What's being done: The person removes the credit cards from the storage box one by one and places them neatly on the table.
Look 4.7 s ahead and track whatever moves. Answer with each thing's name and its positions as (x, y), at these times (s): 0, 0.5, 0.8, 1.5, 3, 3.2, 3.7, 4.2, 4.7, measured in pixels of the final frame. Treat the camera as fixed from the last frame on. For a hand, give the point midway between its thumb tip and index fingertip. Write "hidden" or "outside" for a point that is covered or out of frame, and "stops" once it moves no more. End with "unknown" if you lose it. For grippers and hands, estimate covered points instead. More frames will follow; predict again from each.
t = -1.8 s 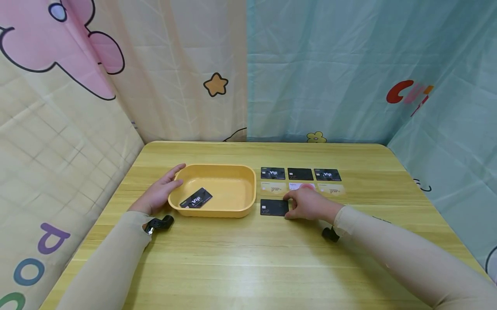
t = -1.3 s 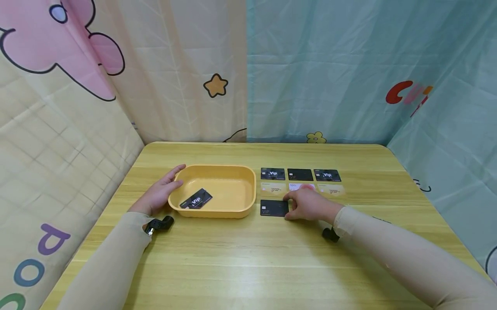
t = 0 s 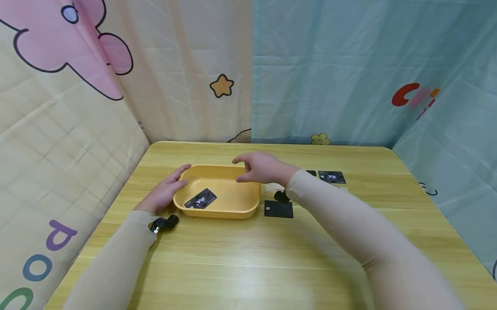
black VIP card: (201, 199) (201, 199) (201, 199) (201, 200) (201, 201) (201, 200) (211, 187) (244, 173) (288, 184)
right hand: (232, 173) (204, 179) (197, 186) (205, 197) (205, 198) (205, 197) (216, 186) (251, 172) (297, 184)

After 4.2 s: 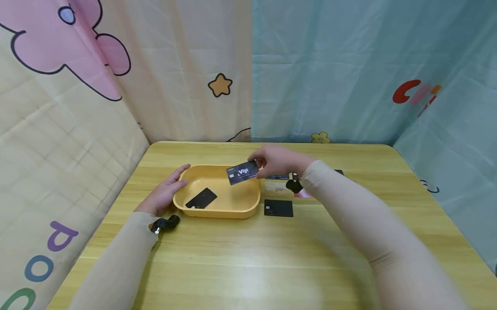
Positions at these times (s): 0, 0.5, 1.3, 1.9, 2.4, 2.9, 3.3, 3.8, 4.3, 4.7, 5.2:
black VIP card: (243, 172) (288, 183) (311, 206) (311, 207) (311, 207) (311, 208) (311, 209) (311, 209) stops
right hand: (250, 171) (296, 183) (319, 208) (319, 210) (318, 210) (318, 211) (319, 211) (319, 212) (314, 199) (276, 173) (234, 170)

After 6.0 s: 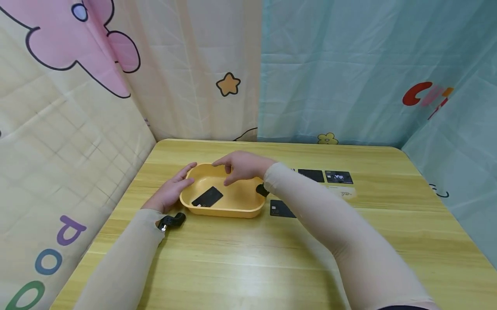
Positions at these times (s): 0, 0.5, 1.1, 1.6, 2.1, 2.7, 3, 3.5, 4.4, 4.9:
plain black chip card: (207, 197) (207, 197) (207, 197) (207, 199) (207, 198) (207, 198) (207, 199) (207, 199) (207, 196) (218, 181)
right hand: (215, 176) (205, 184) (206, 196) (210, 199) (209, 198) (209, 199) (209, 199) (210, 199) (210, 193) (222, 178)

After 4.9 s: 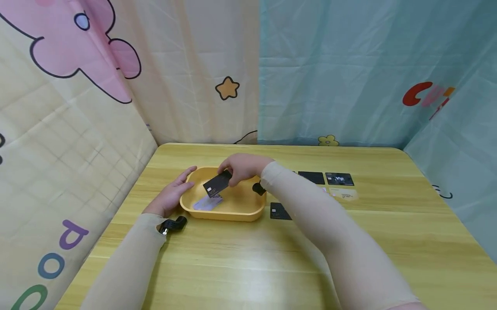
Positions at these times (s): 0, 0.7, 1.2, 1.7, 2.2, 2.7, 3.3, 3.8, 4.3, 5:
plain black chip card: (217, 183) (272, 175) (321, 188) (347, 209) (347, 217) stops
right hand: (222, 180) (277, 174) (328, 189) (352, 213) (353, 220) stops

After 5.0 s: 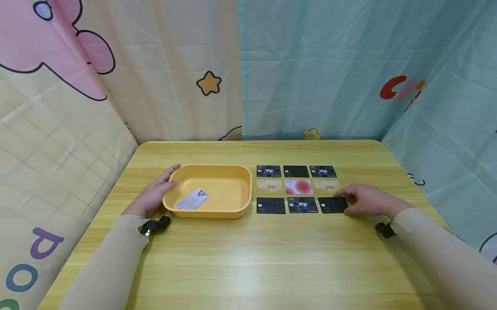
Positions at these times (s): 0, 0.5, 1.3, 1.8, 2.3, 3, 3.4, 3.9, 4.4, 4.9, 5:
right hand: (339, 207) (337, 205) (287, 168) (244, 163) (211, 169) (194, 184) (192, 193) (195, 198) stops

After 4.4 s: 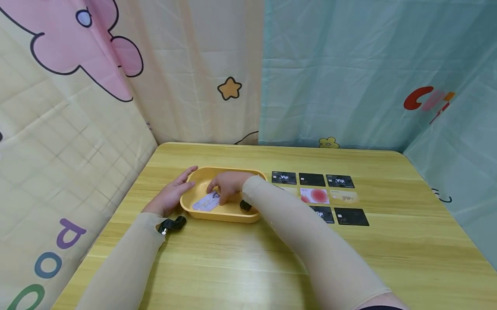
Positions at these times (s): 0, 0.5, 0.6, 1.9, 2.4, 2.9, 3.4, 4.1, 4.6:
pale lilac card: (208, 202) (208, 202) (208, 202) (239, 159) (276, 157) (282, 162) stops
right hand: (211, 200) (212, 201) (211, 200) (246, 160) (280, 158) (286, 163) stops

